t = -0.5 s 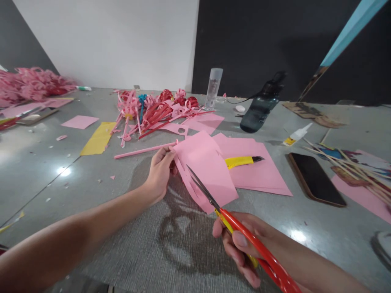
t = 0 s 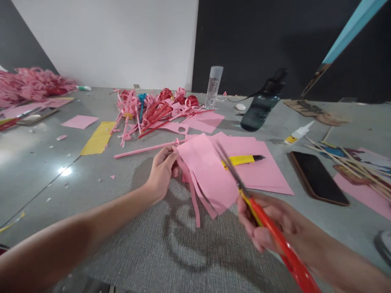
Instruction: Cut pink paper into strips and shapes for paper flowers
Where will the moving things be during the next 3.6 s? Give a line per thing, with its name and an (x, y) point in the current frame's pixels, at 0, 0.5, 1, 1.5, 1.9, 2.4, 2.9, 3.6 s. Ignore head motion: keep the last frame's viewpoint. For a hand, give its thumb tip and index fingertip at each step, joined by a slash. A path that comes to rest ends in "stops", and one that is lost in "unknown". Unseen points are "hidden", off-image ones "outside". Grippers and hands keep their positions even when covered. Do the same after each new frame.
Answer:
red and yellow scissors: (249, 202) (274, 177) (270, 177) (276, 173) (293, 168) (292, 167) (289, 169) (285, 172)
pink paper sheet with cut edges: (209, 174) (226, 231) (231, 237) (230, 233) (231, 214) (229, 209) stops
narrow pink paper strip: (194, 195) (188, 228) (188, 232) (192, 228) (199, 201) (203, 187) (196, 179) (184, 149)
left hand: (181, 150)/(177, 154) (206, 177)/(203, 179) (208, 181)/(203, 188) (207, 178)/(205, 184) (209, 186)/(203, 193) (208, 182)/(205, 189) (200, 175)/(197, 180) (171, 152)/(175, 147)
right hand: (252, 235)/(248, 226) (245, 190)/(253, 185) (244, 190)/(253, 183) (249, 186)/(258, 181) (261, 178)/(271, 178) (263, 177)/(272, 177) unknown

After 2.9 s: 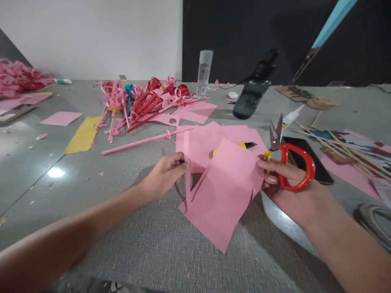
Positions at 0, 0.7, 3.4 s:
pink paper sheet with cut edges: (221, 196) (221, 195) (227, 187)
narrow pink paper strip: (188, 169) (176, 141) (167, 138)
left hand: (191, 165)/(189, 171) (162, 145)/(166, 139) (195, 181)/(201, 170)

